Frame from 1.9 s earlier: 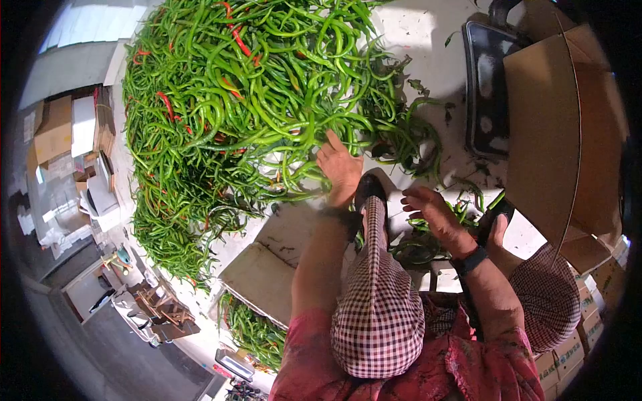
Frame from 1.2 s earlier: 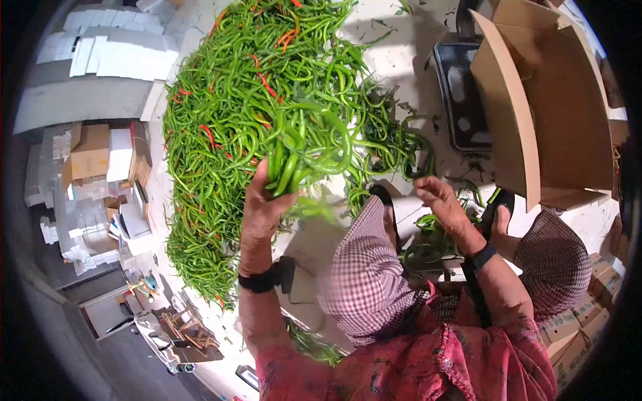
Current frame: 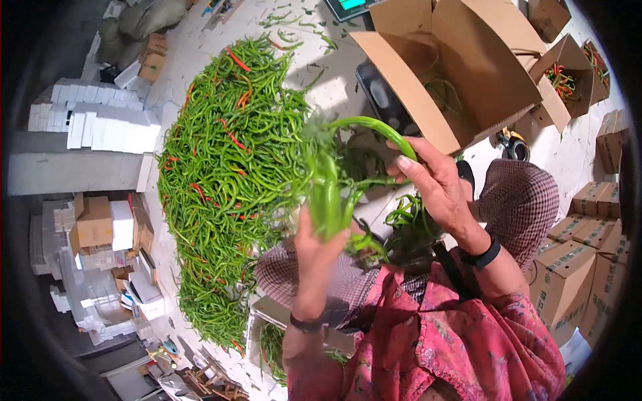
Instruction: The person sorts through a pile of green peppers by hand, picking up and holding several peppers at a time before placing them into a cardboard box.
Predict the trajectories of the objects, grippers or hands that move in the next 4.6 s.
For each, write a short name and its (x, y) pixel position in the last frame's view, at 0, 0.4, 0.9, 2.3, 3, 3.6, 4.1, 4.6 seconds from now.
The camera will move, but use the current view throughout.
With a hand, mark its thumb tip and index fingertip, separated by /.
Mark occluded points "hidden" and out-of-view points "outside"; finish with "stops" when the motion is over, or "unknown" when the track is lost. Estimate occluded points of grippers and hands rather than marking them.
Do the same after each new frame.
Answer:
bunch of green peppers: (329, 195) (334, 198) (340, 203) (356, 204) (352, 210) (351, 218) (354, 226) (358, 235)
curved green pepper: (384, 129) (407, 120) (406, 134) hidden hidden hidden hidden hidden
thick green pepper: hidden hidden hidden (393, 173) (437, 172) hidden hidden hidden
long dark green pepper: hidden hidden hidden (358, 154) (359, 141) (365, 150) (406, 120) (412, 132)
left hand: (346, 232)/(322, 198) (351, 230)/(327, 196) (354, 232)/(333, 197) (370, 242)/(350, 205) (367, 240)/(346, 204) (357, 255)/(346, 205) (351, 261)/(349, 207) (355, 263)/(352, 210)
right hand: (402, 160)/(392, 145) (417, 151)/(409, 150) (427, 175)/(416, 156) (379, 181)/(373, 181) (467, 137)/(452, 132) (364, 186)/(362, 191) (408, 109)/(396, 114) (414, 110)/(396, 106)

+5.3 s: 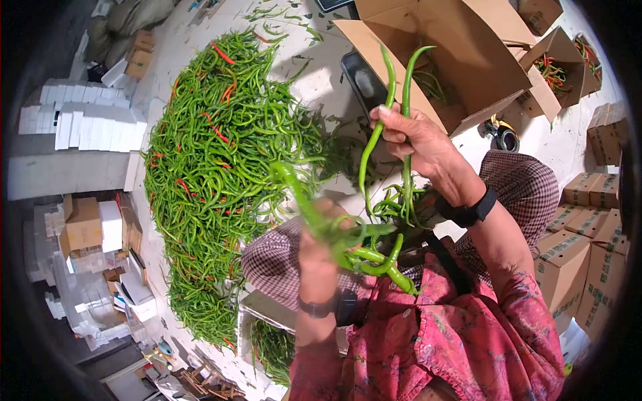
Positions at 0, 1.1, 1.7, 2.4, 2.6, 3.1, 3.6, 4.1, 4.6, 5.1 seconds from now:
bunch of green peppers: (336, 229) (318, 199) (325, 207) (321, 213) (322, 218) (328, 206) (329, 205) (352, 200) (339, 194) (314, 199)
small bunch of curled green peppers: hidden hidden (405, 162) (437, 153) (419, 175) (403, 201) (414, 177) (420, 175) (395, 217) (420, 202)
left hand: (322, 251)/(322, 201) (324, 201)/(317, 179) (315, 201)/(316, 184) (309, 212)/(320, 187) (310, 216)/(324, 196) (330, 204)/(337, 190) (343, 227)/(329, 195) (362, 227)/(359, 190) (340, 204)/(344, 176) (315, 204)/(316, 181)
right hand: (384, 109)/(380, 118) (354, 237)/(356, 221) (421, 164)/(392, 165) (436, 166)/(434, 172) (420, 198)/(415, 188) (410, 226)/(404, 215) (419, 201)/(415, 188) (422, 193)/(415, 177) (397, 247)/(391, 221) (416, 226)/(407, 206)

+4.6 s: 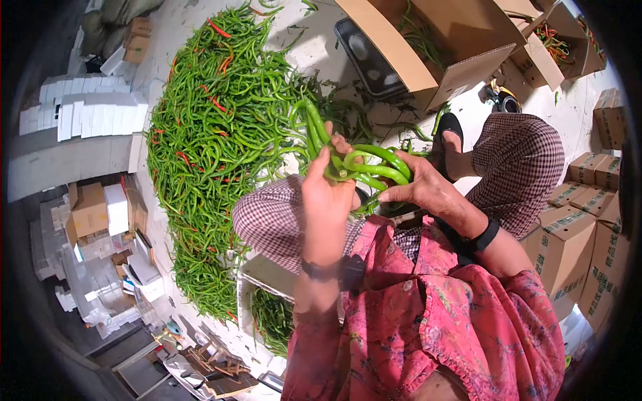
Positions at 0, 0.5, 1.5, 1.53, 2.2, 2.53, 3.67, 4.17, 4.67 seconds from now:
bunch of green peppers: (321, 140) (296, 146) (345, 171) (349, 171) (353, 171) (381, 210) hidden hidden hidden
small bunch of curled green peppers: (381, 165) (408, 150) (439, 155) (439, 156) (424, 150) (408, 128) (444, 106) (393, 110) hidden
left hand: (321, 149)/(326, 124) (297, 151)/(298, 129) (342, 182)/(353, 161) (345, 184)/(356, 163) (371, 195)/(380, 183) (393, 208)/(386, 181) (389, 167)/(385, 170) (370, 175)/(364, 154) (294, 142)/(290, 129)
right hand: (384, 197)/(378, 170) (403, 173)/(394, 155) (428, 178)/(428, 160) (428, 180)/(428, 161) (414, 178)/(415, 164) (394, 150)/(390, 147) (442, 128)/(435, 118) (400, 144)/(399, 124) (368, 90)/(365, 78)

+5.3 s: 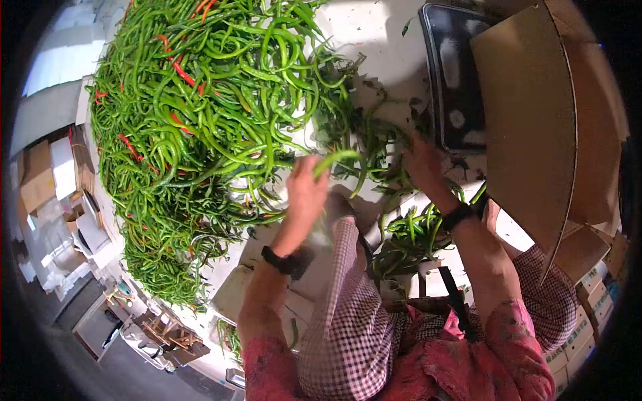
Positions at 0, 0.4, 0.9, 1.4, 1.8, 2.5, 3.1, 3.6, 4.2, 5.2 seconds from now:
handful of long green peppers: hidden hidden (430, 166) (419, 171) (426, 167) (447, 211) (440, 201) (443, 210) stops
pair of green peppers: (336, 159) (355, 149) (378, 138) (399, 109) (372, 131) hidden hidden hidden hidden hidden
left hand: (324, 171)/(322, 164) (372, 143)/(360, 129) (374, 151)/(371, 145) (407, 133)/(396, 126) (370, 144)/(367, 135) (404, 198)/(409, 180) (365, 156)/(361, 137) (318, 123)/(313, 107) (367, 157)/(372, 144) (371, 190)/(364, 170)
right hand: (405, 153)/(411, 138) (406, 170)/(410, 157) (429, 180)/(426, 184) (417, 183)/(416, 183) (426, 190)/(425, 189) (442, 217)/(438, 213) (423, 219)/(426, 211) (435, 225)/(433, 218) stops

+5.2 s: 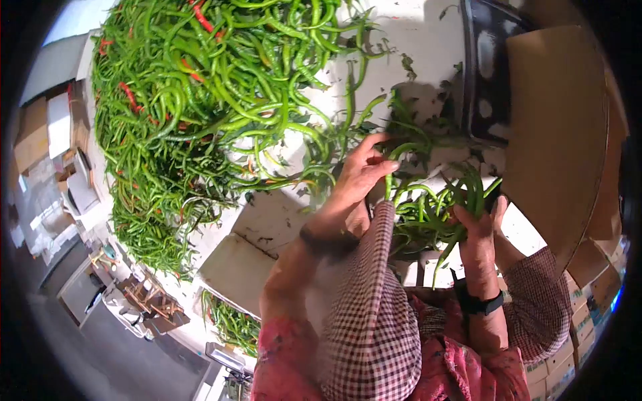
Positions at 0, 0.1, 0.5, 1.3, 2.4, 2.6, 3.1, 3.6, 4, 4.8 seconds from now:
handful of long green peppers: (469, 195) (469, 194) (464, 186) (449, 202) (499, 298) (499, 335) (494, 340) (497, 343) (507, 359) (523, 358)
orange-green pepper: hidden hidden hidden (319, 124) hidden hidden hidden outside outside (466, 379)
long curved green pepper: hidden hidden hidden hidden (273, 201) (246, 257) (243, 272) outside outside (496, 370)
left hand: (396, 164)/(388, 142) (401, 168)/(392, 146) (365, 174)/(364, 155) (302, 136)/(304, 127) (272, 236)/(280, 232) (232, 295)/(241, 288) (244, 288)/(238, 274) outside outside (464, 385)/(489, 360)
right hand: (462, 209)/(459, 202) (458, 211)/(456, 202) (456, 203)/(459, 188) (442, 216)/(441, 209) (488, 309)/(501, 284) (486, 352)/(495, 323) (486, 349)/(493, 331) (490, 356)/(490, 336) (500, 371)/(502, 350) (532, 365)/(532, 340)

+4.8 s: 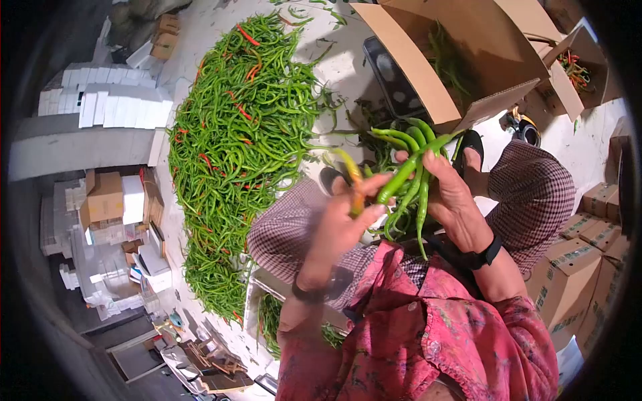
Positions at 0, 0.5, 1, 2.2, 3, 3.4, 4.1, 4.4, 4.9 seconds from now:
handful of long green peppers: (416, 160) (439, 165) (458, 162) (464, 153) (457, 160) (458, 156) (460, 154) (462, 159) (465, 153)
long curved green pepper: (396, 180) (435, 170) (345, 165) (395, 162) (389, 180) (396, 182) (418, 186) (416, 192) (405, 151)
left hand: (379, 207)/(382, 175) (386, 207)/(375, 191) (350, 170)/(360, 161) (389, 158)/(402, 148) (375, 151)/(394, 143) (382, 151)/(402, 146) (411, 177)/(418, 180) (405, 174)/(417, 183) (406, 163)/(397, 146)
right hand: (425, 155)/(412, 146) (420, 177)/(423, 159) (454, 168)/(446, 155) (451, 172)/(444, 152) (453, 173)/(437, 160) (454, 176)/(436, 159) (438, 182)/(438, 170) (445, 179)/(440, 173) (453, 167)/(446, 161)

